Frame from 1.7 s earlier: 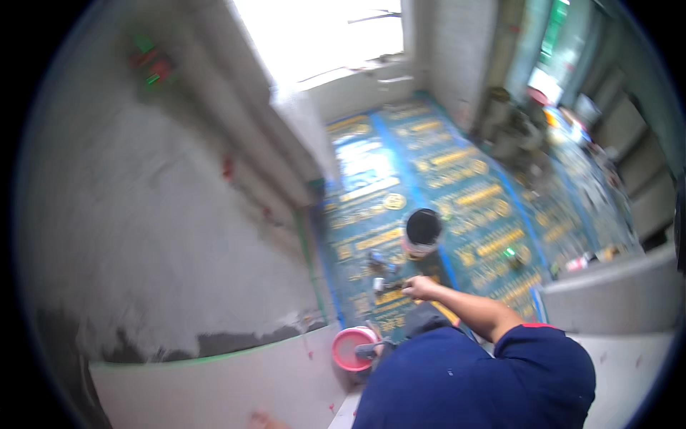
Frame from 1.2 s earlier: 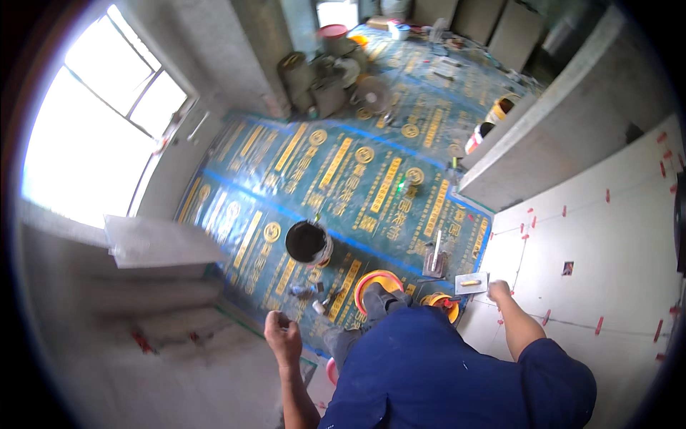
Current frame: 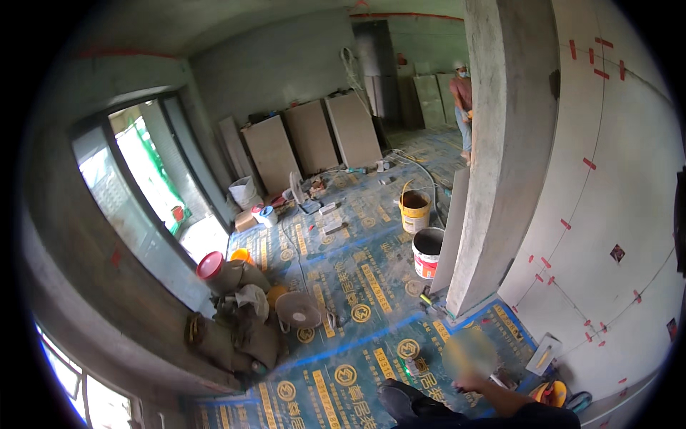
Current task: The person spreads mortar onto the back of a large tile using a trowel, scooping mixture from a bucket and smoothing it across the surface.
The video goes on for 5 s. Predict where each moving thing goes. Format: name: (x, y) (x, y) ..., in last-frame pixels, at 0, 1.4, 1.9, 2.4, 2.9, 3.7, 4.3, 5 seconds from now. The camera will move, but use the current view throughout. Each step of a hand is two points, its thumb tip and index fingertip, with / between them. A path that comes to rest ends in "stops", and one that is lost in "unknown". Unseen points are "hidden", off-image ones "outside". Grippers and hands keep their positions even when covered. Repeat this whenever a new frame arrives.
left hand: outside (348, 207)/(348, 209) (360, 201)/(358, 205) (375, 164)/(375, 165) (391, 166)/(390, 168) (412, 138)/(411, 140) (413, 136)/(413, 138) (429, 133)/(430, 133)
right hand: (453, 385)/(453, 385) (424, 270)/(424, 272) (406, 177)/(409, 178) (424, 193)/(426, 193) (437, 152)/(437, 155) (459, 149)/(459, 150) (446, 122)/(447, 122) (386, 123)/(383, 124)

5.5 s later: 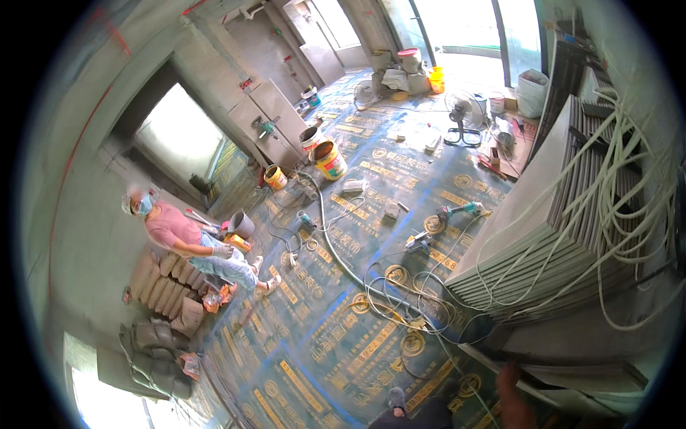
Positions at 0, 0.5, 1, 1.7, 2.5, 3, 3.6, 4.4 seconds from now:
large square tile with ribbed back: (525, 372) (475, 376) (479, 384) (422, 306) (356, 147) (362, 80) (344, 58) (313, 56)
left hand: (330, 422)/(330, 424) outside outside (274, 299)/(275, 300) (343, 187)/(345, 189) (350, 128)/(360, 129) (313, 75)/(317, 76) (285, 65)/(284, 66)
right hand: (505, 367)/(508, 364) (487, 401)/(491, 400) (499, 398)/(507, 395) (433, 343)/(446, 342) (348, 132)/(357, 132) (320, 55)/(325, 54) (345, 51)/(348, 53) (324, 54)/(323, 57)

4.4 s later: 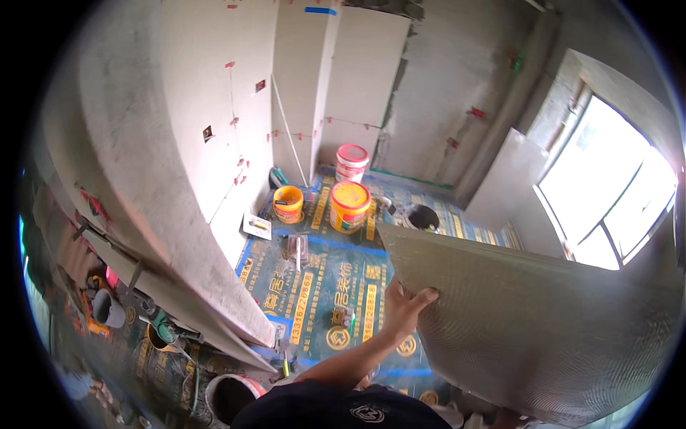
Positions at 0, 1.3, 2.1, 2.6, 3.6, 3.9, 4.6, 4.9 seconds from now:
large square tile with ribbed back: (531, 322) (356, 204) (353, 198) (346, 203) (354, 193) stops
trowel with green handle: hidden (430, 235) (430, 235) (430, 235) (430, 232) (440, 243) (431, 253) (423, 251)
left hand: (432, 287)/(427, 269) (314, 179)/(310, 185) (317, 174)/(312, 181) (311, 175)/(307, 181) (367, 218)/(364, 220) (366, 217)/(363, 221) (337, 211)/(335, 215) (335, 219)/(333, 223)
right hand: (537, 371)/(529, 357) (389, 220)/(382, 224) (367, 210)/(360, 218) (351, 210)/(347, 218) (436, 239)/(437, 238) (440, 248)/(444, 249) (428, 255)/(431, 259) (420, 254)/(420, 255)

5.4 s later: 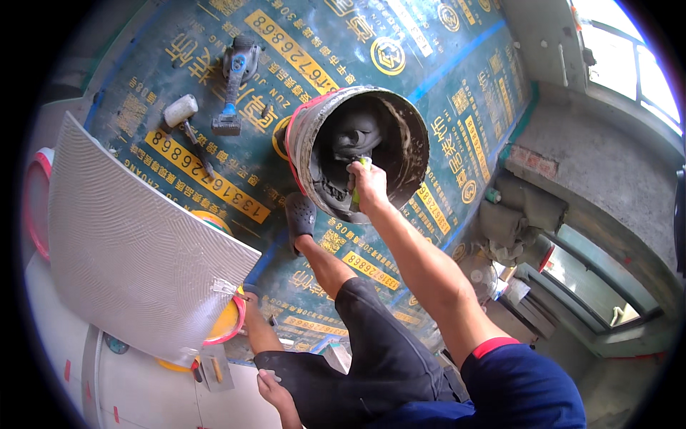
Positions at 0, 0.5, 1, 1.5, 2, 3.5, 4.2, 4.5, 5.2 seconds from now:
trowel with green handle: (359, 152) (383, 267) (152, 303) (348, 294) (393, 151) (400, 230) (137, 343) (148, 335) (148, 335)
left hand: (260, 372)/(270, 373) (262, 372)/(272, 371) (262, 376)/(272, 374) (253, 381)/(261, 379) (270, 369)/(278, 374) (265, 362)/(267, 366) (268, 371)/(270, 372) (269, 372)/(271, 372) (339, 362)/(325, 364)
right hand: (350, 165)/(352, 171) (395, 237)/(393, 250) (197, 314)/(210, 305) (322, 316)/(339, 306) (383, 162)/(388, 168) (411, 272)/(407, 280) (177, 375)/(191, 368) (207, 341)/(218, 330) (428, 282)/(421, 287)

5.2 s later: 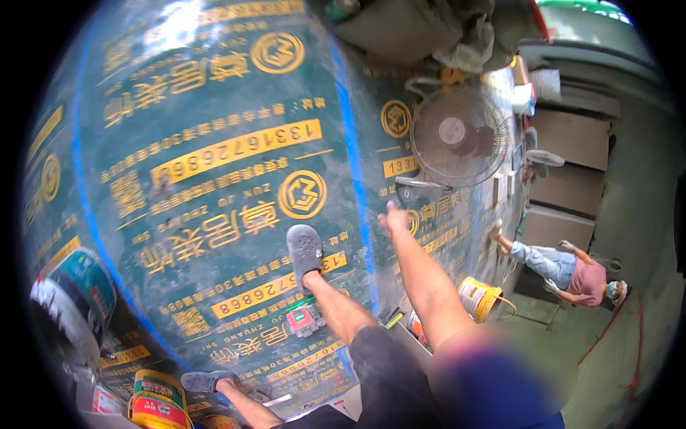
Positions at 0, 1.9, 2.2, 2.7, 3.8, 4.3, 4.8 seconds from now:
red and grey laser level: (303, 317) (311, 314) (309, 317) (318, 315) (350, 351) stops
right hand: (388, 201)/(384, 217) (327, 301)/(322, 302) (327, 304)/(313, 304) (326, 306)/(332, 306) (256, 322)/(258, 316) outside outside

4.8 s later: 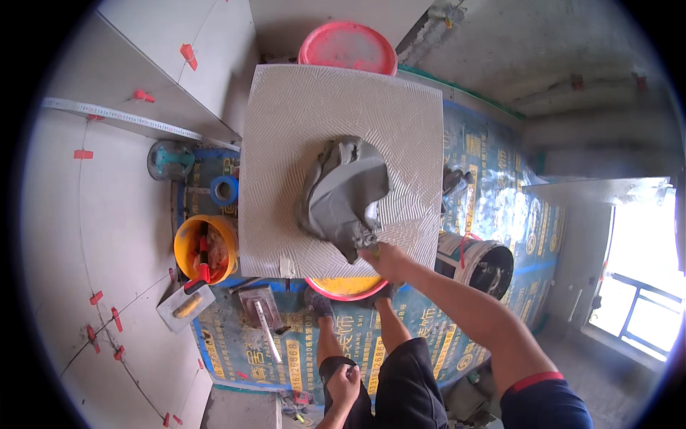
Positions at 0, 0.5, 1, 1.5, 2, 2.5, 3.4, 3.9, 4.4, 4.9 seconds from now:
trowel with green handle: (354, 220) (370, 158) (324, 159) (377, 120) (314, 241) (304, 92) (301, 68) (301, 97) (318, 112) (256, 142)
left hand: (357, 367)/(353, 372) (380, 357)/(378, 363) (388, 347)/(385, 350) (373, 351)/(368, 345) (351, 346)/(343, 341) (362, 345)/(361, 348) (356, 333)/(355, 339) (358, 335)/(357, 343) (354, 338)/(354, 345) (355, 342)/(354, 350)
right hand: (361, 254)/(375, 252) (385, 169)/(391, 192) (345, 177)/(356, 163) (392, 127)/(396, 150) (345, 260)/(357, 244) (323, 100)/(340, 96) (317, 63)/(332, 79) (331, 95)/(342, 113) (349, 124)/(364, 121) (286, 133)/(298, 141)

